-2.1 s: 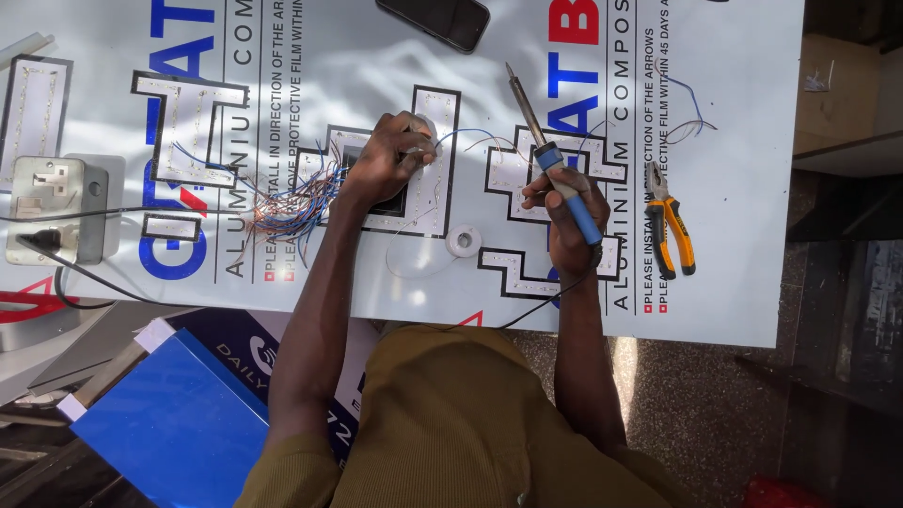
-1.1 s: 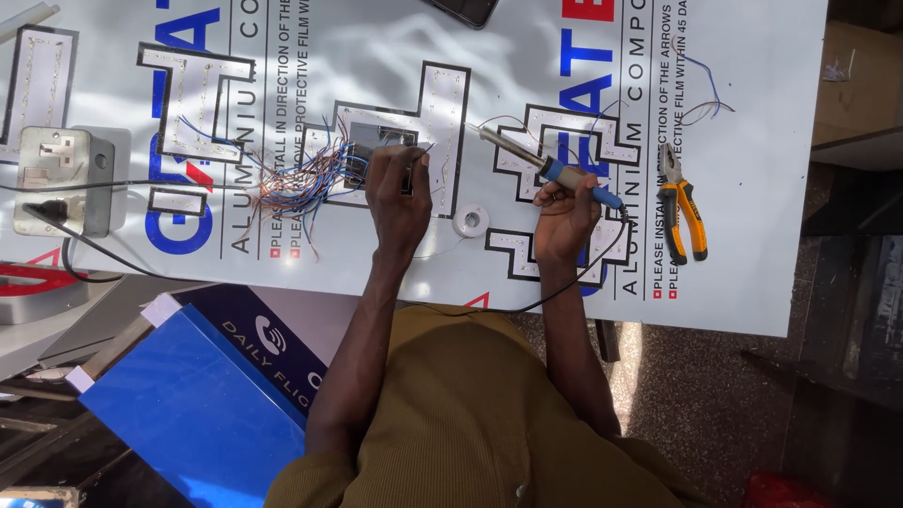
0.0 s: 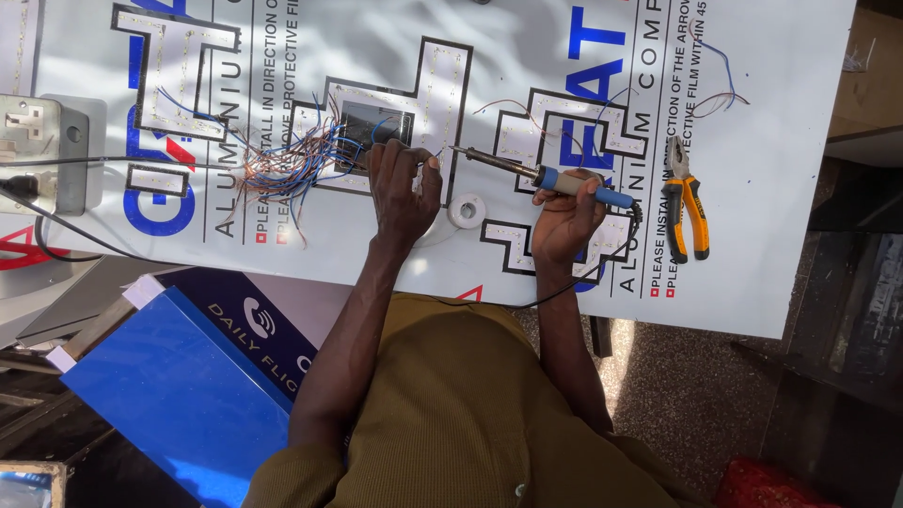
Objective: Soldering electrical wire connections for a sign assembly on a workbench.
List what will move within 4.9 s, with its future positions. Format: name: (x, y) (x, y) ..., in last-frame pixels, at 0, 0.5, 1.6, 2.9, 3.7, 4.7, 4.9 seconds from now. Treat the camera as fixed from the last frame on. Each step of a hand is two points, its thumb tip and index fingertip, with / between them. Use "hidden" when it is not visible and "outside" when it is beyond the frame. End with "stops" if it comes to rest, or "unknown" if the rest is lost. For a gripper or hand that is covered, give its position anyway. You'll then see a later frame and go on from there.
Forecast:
blue-handled soldering iron: (546, 178) (545, 179) (541, 178) (539, 177) (540, 179) (626, 211) (646, 227)
short blue wire: (430, 157) (432, 159) (433, 159) (433, 154) (436, 155) (518, 119) (526, 112)
left hand: (431, 157)/(431, 165) (434, 159)/(435, 168) (431, 158)/(434, 166) (430, 155)/(434, 157) (433, 158)/(435, 160) (510, 127)/(511, 128) (520, 106)/(518, 108)
right hand: (597, 184)/(574, 176) (598, 184)/(573, 175) (596, 184)/(571, 174) (589, 186)/(571, 176) (591, 186)/(572, 178) (662, 236)/(642, 216) (666, 257)/(654, 234)

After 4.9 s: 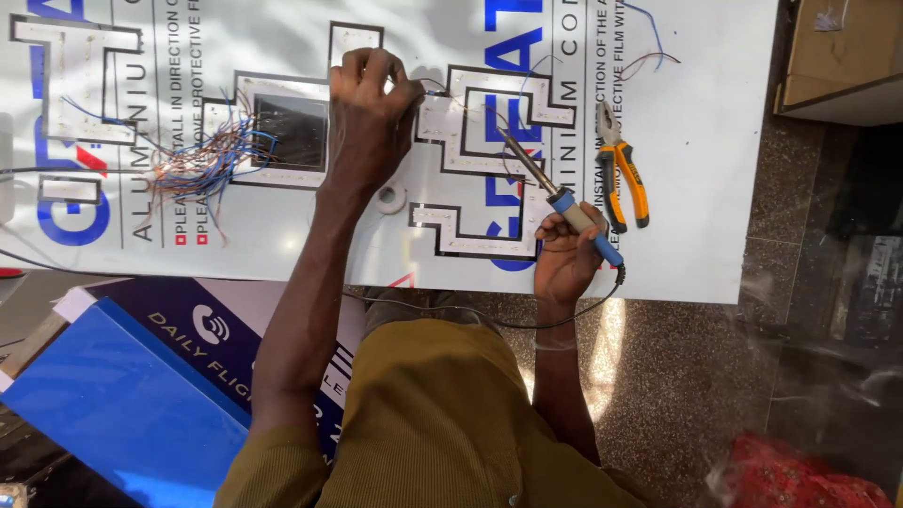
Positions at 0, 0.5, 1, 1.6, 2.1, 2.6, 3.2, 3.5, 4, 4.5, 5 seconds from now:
blue-handled soldering iron: (562, 200) (573, 251) (559, 216) (556, 162) (554, 163) (584, 170) (596, 175) stops
orange and black pliers: (618, 168) (618, 168) (618, 168) (617, 146) (624, 150) (643, 155) stops
short blue wire: (433, 93) (402, 111) (376, 127) (376, 127) (376, 127) (376, 127) hidden hidden hidden hidden hidden
left hand: (414, 86)/(411, 88) (459, 161)/(455, 149) (571, 261)/(580, 229) (577, 191)/(559, 175) (580, 184)/(552, 169) (675, 214)/(662, 189) outside outside outside outside outside
right hand: (593, 230)/(584, 208) (584, 295)/(592, 268) (545, 274)/(580, 247) (627, 176)/(647, 136) (628, 177)/(650, 148) (683, 193)/(697, 169) outside outside outside outside outside

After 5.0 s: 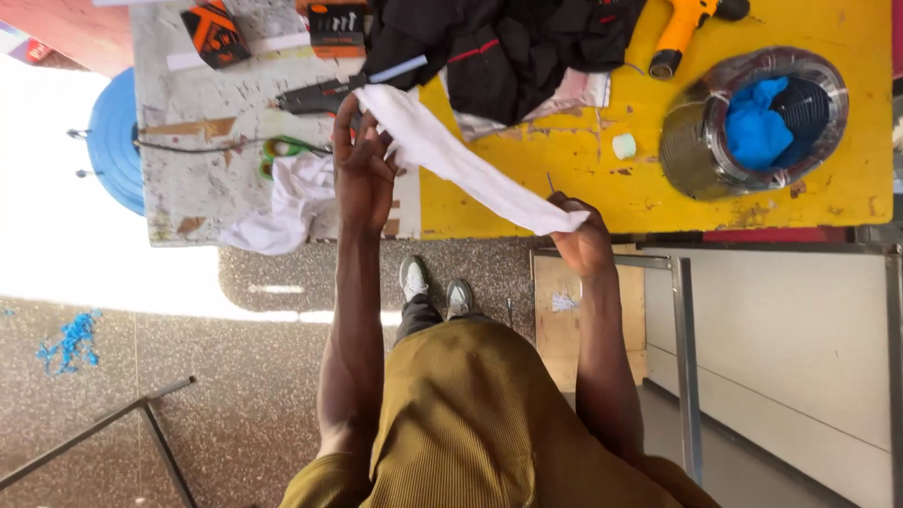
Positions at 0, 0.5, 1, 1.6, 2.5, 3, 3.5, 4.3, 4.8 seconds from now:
white cloth: (463, 165) (461, 194) (443, 262) (358, 450) outside outside outside outside outside
left hand: (373, 134)/(355, 96) (473, 245)/(485, 236) (363, 253)/(358, 227) (286, 480)/(284, 424) outside outside outside outside outside
right hand: (567, 213)/(559, 212) (487, 203)/(480, 190) (488, 284)/(473, 269) (384, 443)/(368, 403) outside outside outside outside outside

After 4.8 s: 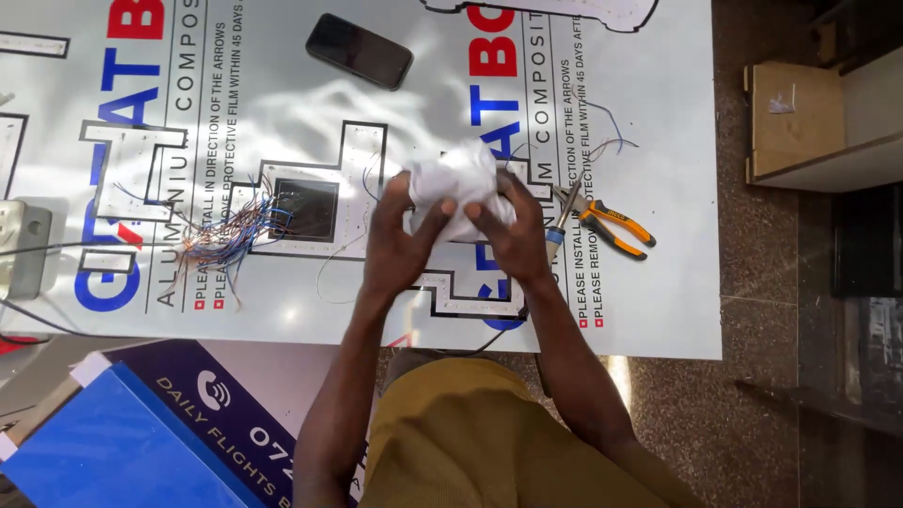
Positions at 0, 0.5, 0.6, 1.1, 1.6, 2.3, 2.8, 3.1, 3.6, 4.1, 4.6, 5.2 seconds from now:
blue-handled soldering iron: (555, 234) (555, 234) (553, 238) (563, 244) (577, 251) (547, 235) (594, 246) (559, 236) (463, 198) (438, 204) (462, 209) (399, 194)
white cloth: (457, 189) (455, 104) (458, 105) (457, 113) stops
left hand: (455, 202)/(450, 187) (438, 122)/(422, 116) (433, 112)/(417, 107) (421, 140)/(415, 117) (448, 206)/(449, 200) (395, 178)/(391, 164) (417, 161)/(415, 153) (389, 153)/(392, 151) (202, 184)/(203, 170) (271, 184)/(263, 183) (334, 210)/(344, 197) (312, 200)/(299, 183)
right hand: (468, 205)/(471, 177) (554, 225)/(557, 212) (556, 247)/(563, 245) (546, 262)/(561, 267) (565, 282)/(543, 264) (500, 261)/(507, 250) (601, 293)/(610, 258) (580, 278)/(579, 240) (493, 222)/(469, 195) (468, 221)/(443, 200) (497, 231)/(473, 205) (429, 224)/(412, 194)

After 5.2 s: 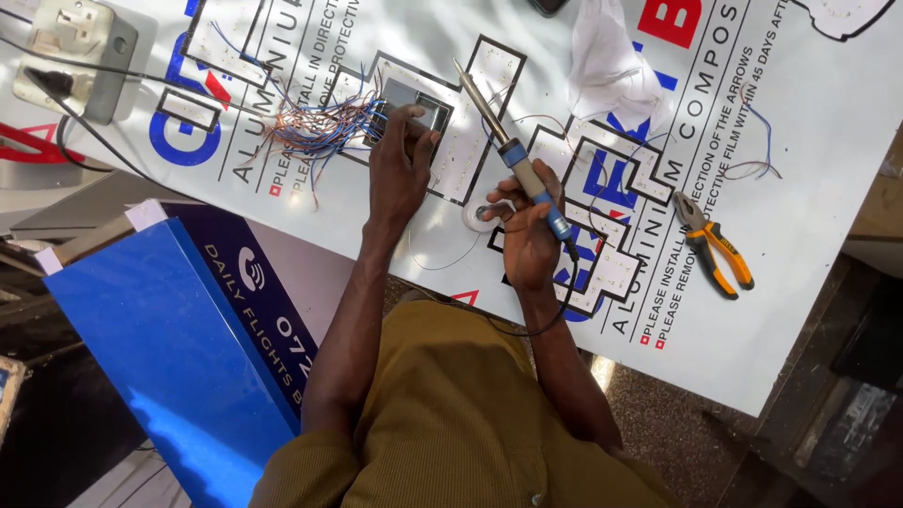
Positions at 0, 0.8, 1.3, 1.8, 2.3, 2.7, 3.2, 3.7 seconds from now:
blue-handled soldering iron: (514, 152) (480, 120) (497, 127) (522, 138) (536, 187) (521, 193) (516, 188) (512, 187)
thin orange wire: hidden hidden hidden outside (410, 134) stops
left hand: (430, 133)/(424, 110) (365, 108)/(363, 89) (353, 85)/(355, 85) outside (427, 106)/(423, 107) (423, 109)/(427, 108) (426, 116)/(428, 116) (425, 117)/(426, 127)
right hand: (551, 207)/(539, 163) (486, 185)/(496, 141) (498, 194)/(515, 152) (532, 196)/(545, 162) (582, 234)/(563, 199) (573, 234)/(551, 202) (566, 227)/(544, 200) (561, 222)/(537, 199)

